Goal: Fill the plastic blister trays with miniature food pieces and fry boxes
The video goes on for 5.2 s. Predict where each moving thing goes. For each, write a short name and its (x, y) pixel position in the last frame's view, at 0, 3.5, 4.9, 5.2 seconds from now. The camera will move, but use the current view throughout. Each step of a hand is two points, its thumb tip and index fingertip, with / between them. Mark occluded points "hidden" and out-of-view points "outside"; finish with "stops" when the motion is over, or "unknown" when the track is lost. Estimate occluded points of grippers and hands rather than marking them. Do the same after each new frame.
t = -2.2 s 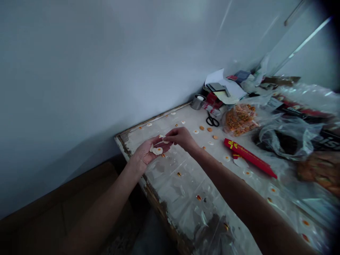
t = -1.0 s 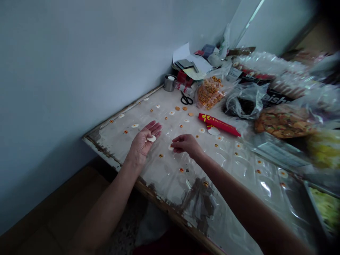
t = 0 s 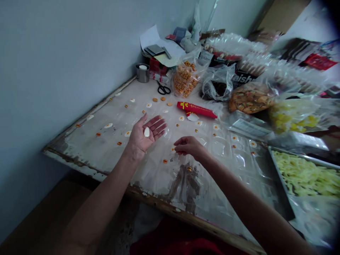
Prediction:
bunch of miniature fried eggs: hidden outside (204, 168) (219, 172)
large clear plastic bag: (319, 223) outside outside outside
miniature fried egg: (147, 132) hidden hidden (195, 155)
left hand: (147, 115)/(158, 117) outside (210, 163)/(206, 162) (229, 169)/(219, 166)
right hand: (176, 149)/(175, 146) outside (220, 160)/(219, 159) (233, 163)/(227, 164)

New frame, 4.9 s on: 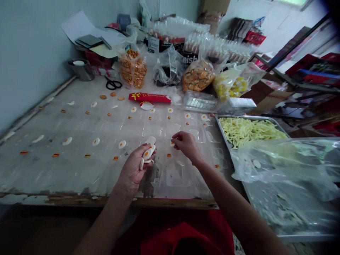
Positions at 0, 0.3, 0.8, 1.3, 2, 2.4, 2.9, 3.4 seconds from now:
bunch of miniature fried eggs: (148, 152) (162, 152) (178, 147) (192, 147) (192, 154) (179, 140) (173, 141) (174, 149)
miniature fried egg: hidden hidden hidden (198, 150) (208, 159) (215, 153) stops
left hand: (153, 146)/(152, 146) (169, 146)/(164, 146) (184, 142)/(185, 140) (204, 143)/(195, 139) (204, 152)/(195, 148) (190, 137)/(181, 136) (181, 133)/(176, 137) (180, 138)/(174, 140)
right hand: (173, 140)/(172, 139) (175, 139)/(174, 142) (200, 153)/(195, 152) (202, 149)/(198, 150) (211, 156)/(211, 151) (223, 153)/(215, 150) (195, 161)/(190, 160) (191, 160)/(189, 158)

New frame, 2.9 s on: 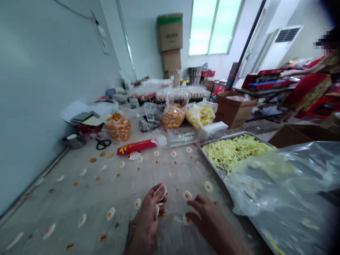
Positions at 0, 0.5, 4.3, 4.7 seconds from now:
bunch of miniature fried eggs: (160, 196) (162, 205) hidden hidden
right hand: (192, 210)/(187, 209) (186, 212)/(184, 208) unknown

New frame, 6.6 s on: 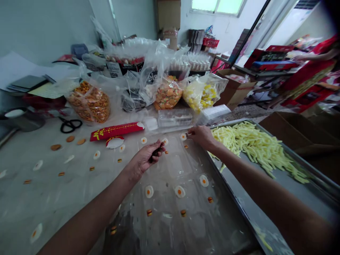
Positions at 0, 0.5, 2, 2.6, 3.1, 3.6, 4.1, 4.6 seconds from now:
bunch of small dark brown food pieces: (155, 153) (168, 160) hidden (133, 170) (135, 167) (109, 164) (110, 166) (110, 172)
left hand: (161, 141)/(163, 145) (171, 144)/(173, 151) (151, 168)/(151, 174) (138, 158)/(141, 163) (140, 153)/(143, 160) (116, 156)/(120, 154) (120, 155)/(121, 152) (117, 157)/(119, 157)
right hand: (190, 134)/(189, 134) (173, 144)/(174, 144) (150, 139)/(150, 139) (141, 161)/(139, 163) (141, 158)/(141, 155) (152, 144)/(148, 141) (145, 145)/(144, 144) (122, 148)/(122, 148)

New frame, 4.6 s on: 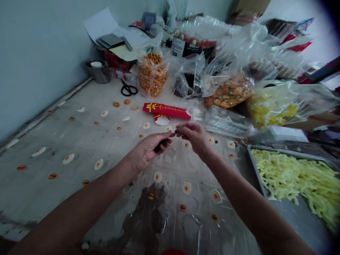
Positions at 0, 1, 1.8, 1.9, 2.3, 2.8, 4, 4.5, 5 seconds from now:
bunch of small dark brown food pieces: (160, 145) hidden (122, 143) (122, 143) (93, 142) (90, 145) (69, 147) (79, 144) (77, 142)
right hand: (177, 129)/(176, 129) (157, 133)/(158, 133) (131, 135)/(129, 137) (132, 134)/(130, 135) (130, 120)/(132, 121) (93, 132)/(94, 130) (126, 117)/(126, 118) (128, 118)/(127, 118) (80, 123)/(82, 122)

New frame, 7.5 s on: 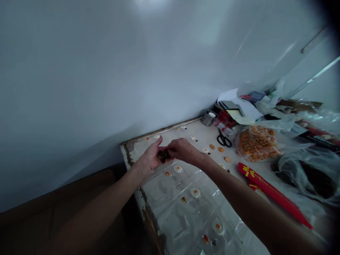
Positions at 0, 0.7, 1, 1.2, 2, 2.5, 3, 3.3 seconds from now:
bunch of small dark brown food pieces: hidden (132, 150) (139, 151) (140, 153) (141, 150) (136, 155) (156, 164) (162, 172)
right hand: (170, 151)/(166, 152) (162, 138)/(160, 139) (161, 139)/(160, 139) (156, 140)/(156, 141) (173, 155)/(169, 155) (156, 164)/(155, 163) (182, 172)/(186, 174) (182, 168)/(187, 173)

